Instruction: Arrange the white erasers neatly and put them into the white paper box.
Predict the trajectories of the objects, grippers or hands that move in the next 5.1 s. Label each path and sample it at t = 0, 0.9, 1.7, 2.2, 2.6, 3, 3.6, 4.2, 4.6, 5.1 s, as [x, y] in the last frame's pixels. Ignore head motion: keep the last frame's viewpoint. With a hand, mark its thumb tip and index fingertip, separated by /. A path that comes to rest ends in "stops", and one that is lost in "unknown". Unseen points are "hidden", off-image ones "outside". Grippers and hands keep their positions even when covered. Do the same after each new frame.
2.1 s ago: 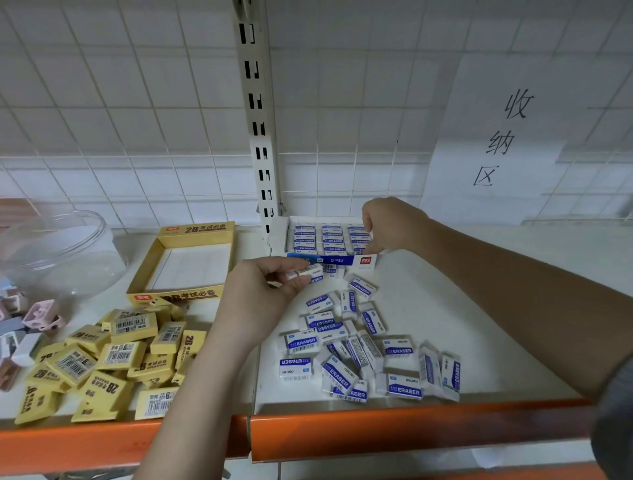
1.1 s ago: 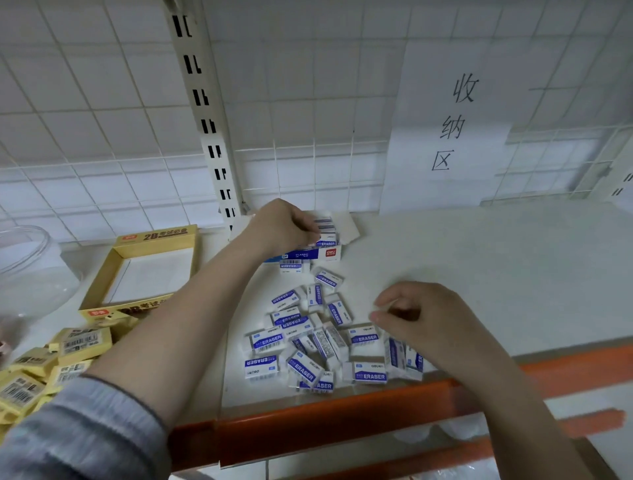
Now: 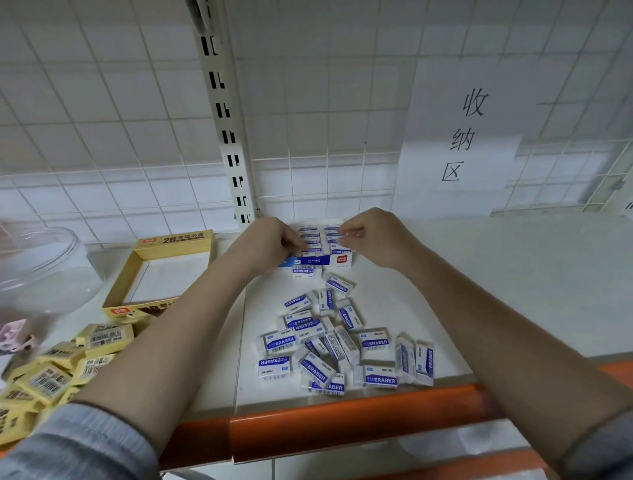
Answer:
white eraser with blue sleeve: [339, 248] [351, 238] [336, 247] [338, 249] [338, 249] [338, 249] [338, 249] hidden hidden hidden
white eraser with blue sleeve: [349, 315] [349, 315] [349, 315] [349, 315] [349, 315] [346, 311] [368, 275] [322, 235] [289, 220] [278, 227]
white eraser with blue sleeve: [312, 329] [312, 329] [312, 329] [312, 329] [312, 329] [312, 329] [307, 324] [283, 303] [252, 293] [238, 274]
left hand: [288, 247]/[306, 245] [295, 249]/[325, 248] [271, 255]/[297, 250] [273, 274]/[296, 264] [272, 290]/[282, 278] [278, 297]/[288, 287] [325, 339]/[313, 314] [290, 304]/[285, 307] [259, 295]/[258, 285] [242, 282]/[236, 266]
right hand: [340, 238]/[338, 230] [344, 229]/[339, 236] [337, 242]/[341, 240] [342, 248]/[345, 246] [343, 314]/[345, 295] [339, 315]/[351, 307] [361, 279]/[358, 269] [324, 239]/[323, 226] [289, 222]/[288, 217] [282, 226]/[284, 218]

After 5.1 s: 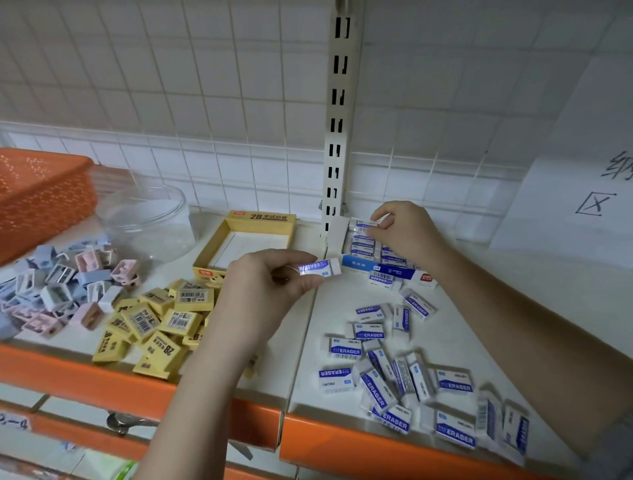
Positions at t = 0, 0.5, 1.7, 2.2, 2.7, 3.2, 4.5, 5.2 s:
white eraser with blue sleeve: [318, 268] [350, 216] [398, 230] stops
white eraser with blue sleeve: [454, 381] [454, 381] [455, 384] [468, 351] [480, 314] [459, 272] [426, 238] [427, 240]
white eraser with blue sleeve: [370, 313] [370, 313] [370, 313] [370, 313] [370, 313] [375, 312] [359, 273] [355, 228]
left hand: [321, 277]/[319, 260] [346, 221]/[346, 209] [399, 219]/[408, 216] [390, 230]/[396, 225] [389, 233]/[395, 237] [380, 316]/[377, 307] [371, 283]/[366, 262] [347, 220]/[350, 211]
right hand: [367, 227]/[370, 218] [423, 268]/[419, 265] [436, 382]/[422, 351] [452, 353]/[447, 336] [467, 317]/[458, 303] [446, 277]/[442, 264] [429, 232]/[422, 231] [419, 290]/[411, 291]

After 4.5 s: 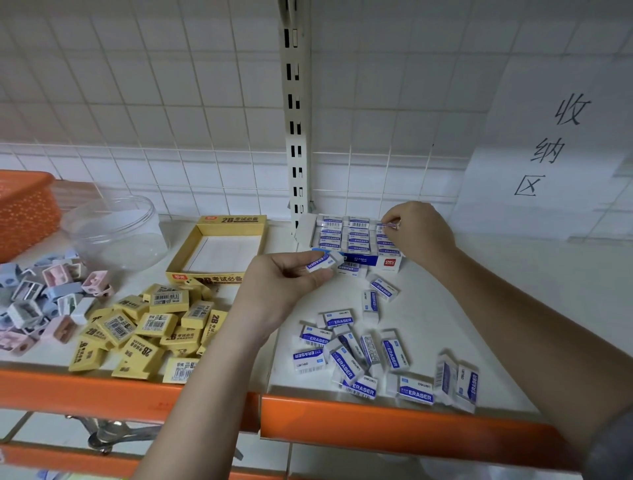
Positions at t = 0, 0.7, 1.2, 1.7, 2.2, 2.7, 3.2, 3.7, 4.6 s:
white eraser with blue sleeve: [323, 261] [320, 222] [329, 225] stops
white eraser with blue sleeve: [383, 287] [383, 287] [379, 283] [383, 286] [415, 259] [421, 242] [424, 245] [422, 247] [363, 225]
white eraser with blue sleeve: [351, 268] [351, 268] [351, 268] [351, 268] [351, 268] [351, 268] [355, 269] [356, 275] [318, 263]
left hand: [334, 270]/[330, 251] [312, 215]/[314, 206] [337, 212]/[341, 211] [329, 232]/[329, 223] [334, 226]/[338, 223] [343, 276]/[350, 257] [344, 273]/[350, 258] [352, 273]/[354, 265] [305, 263]/[311, 254]
right hand: [389, 221]/[384, 221] [382, 274]/[375, 276] [380, 290]/[373, 288] [377, 292]/[381, 273] [415, 265]/[415, 267] [422, 246]/[419, 244] [425, 250]/[422, 239] [421, 252]/[416, 238] [363, 225]/[366, 217]

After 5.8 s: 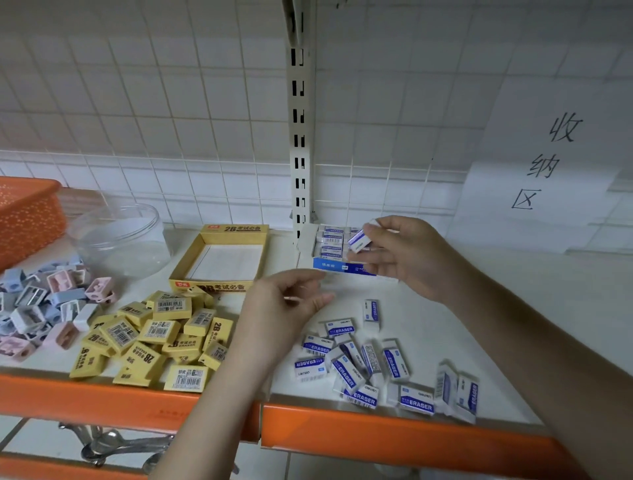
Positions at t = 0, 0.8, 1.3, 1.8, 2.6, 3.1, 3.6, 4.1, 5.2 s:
white eraser with blue sleeve: [361, 239] [388, 241] [388, 240] [386, 243] stops
white eraser with blue sleeve: [339, 328] [336, 319] [334, 300] [328, 268] [333, 245] stops
white eraser with blue sleeve: [372, 313] [372, 313] [372, 313] [372, 313] [378, 313] [390, 313] [412, 286] [397, 300] [359, 243]
white eraser with blue sleeve: [318, 345] [318, 345] [318, 345] [318, 345] [318, 345] [318, 345] [318, 345] [316, 342] [305, 305]
left hand: [333, 293]/[329, 270] [331, 322]/[337, 315] [332, 309]/[337, 295] [326, 276]/[329, 261] [328, 240]/[327, 232] [322, 237]/[327, 232] [319, 299]/[327, 290] [312, 348]/[320, 326] [303, 316]/[305, 295]
right hand: [361, 227]/[359, 235] [389, 236]/[385, 239] [388, 243]/[389, 232] [388, 239]/[387, 234] [377, 313]/[358, 307] [386, 315]/[371, 306] [404, 296]/[397, 277] [395, 308]/[391, 291] [357, 243]/[356, 238]

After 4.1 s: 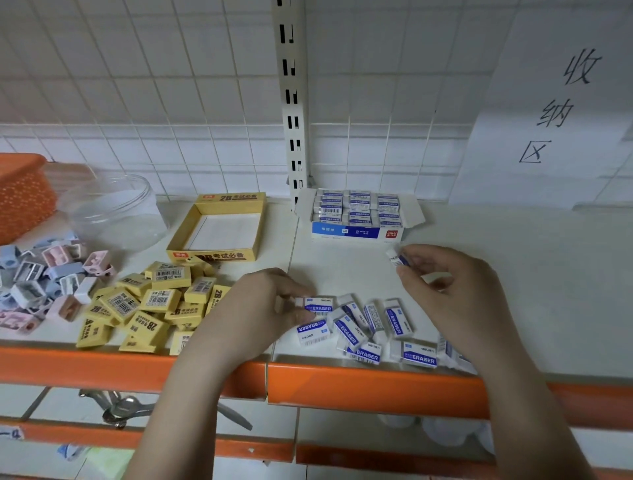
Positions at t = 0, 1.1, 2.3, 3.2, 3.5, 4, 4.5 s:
white eraser with blue sleeve: [399, 258] [358, 206] hidden hidden hidden [362, 213] [362, 213]
white eraser with blue sleeve: [318, 305] [305, 267] [379, 202] [389, 211] [392, 216] stops
white eraser with blue sleeve: [469, 351] [469, 351] [469, 351] [469, 351] [469, 351] [476, 348] [482, 281]
left hand: [314, 310]/[321, 289] [303, 279]/[305, 258] [373, 202]/[369, 192] [381, 210]/[380, 205] [381, 207]/[383, 200] [364, 240]/[375, 228] [367, 305]/[388, 302]
right hand: [397, 268]/[393, 250] [357, 206]/[356, 201] [429, 299]/[422, 278] [449, 319]/[437, 297] [440, 345]/[429, 306] [453, 346]/[463, 332] [477, 279]/[475, 264]

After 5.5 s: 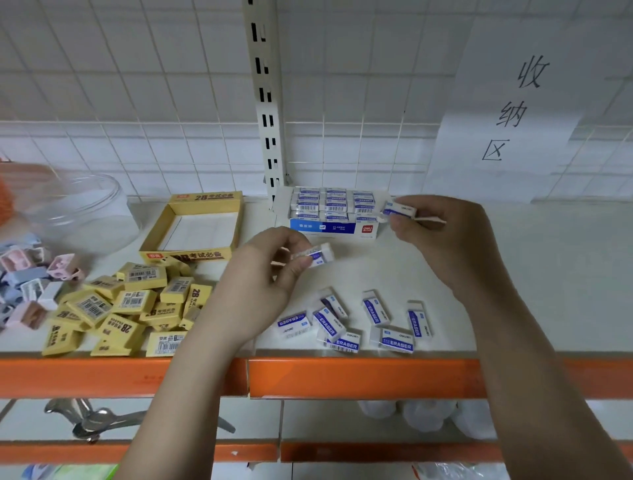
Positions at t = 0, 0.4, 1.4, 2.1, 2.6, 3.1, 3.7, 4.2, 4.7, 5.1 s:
white eraser with blue sleeve: [400, 210] [321, 201] [305, 212] stops
white eraser with blue sleeve: [315, 257] [274, 259] [263, 237] [331, 203] [335, 212] stops
white eraser with blue sleeve: [375, 308] [375, 308] [375, 308] [371, 303] [372, 303] [397, 282] [416, 263] [408, 258] [380, 201] [365, 211]
white eraser with blue sleeve: [328, 323] [328, 323] [328, 323] [328, 323] [328, 323] [328, 323] [328, 323] [329, 321] [320, 294] [300, 287]
left hand: [309, 253]/[313, 253] [274, 264]/[277, 244] [258, 239]/[249, 207] [335, 193]/[336, 186] [347, 201]/[353, 199] [334, 216]/[337, 206] [329, 227]/[341, 224] [328, 333]/[352, 308] [328, 304]/[335, 281] [306, 296]/[314, 276]
right hand: [392, 214]/[388, 201] [319, 204]/[323, 195] [338, 195]/[337, 201] [356, 317]/[363, 291] [365, 304]/[367, 281] [399, 288]/[397, 263] [412, 268]/[406, 252] [404, 263]/[396, 251] [386, 200]/[390, 189] [369, 211]/[370, 204]

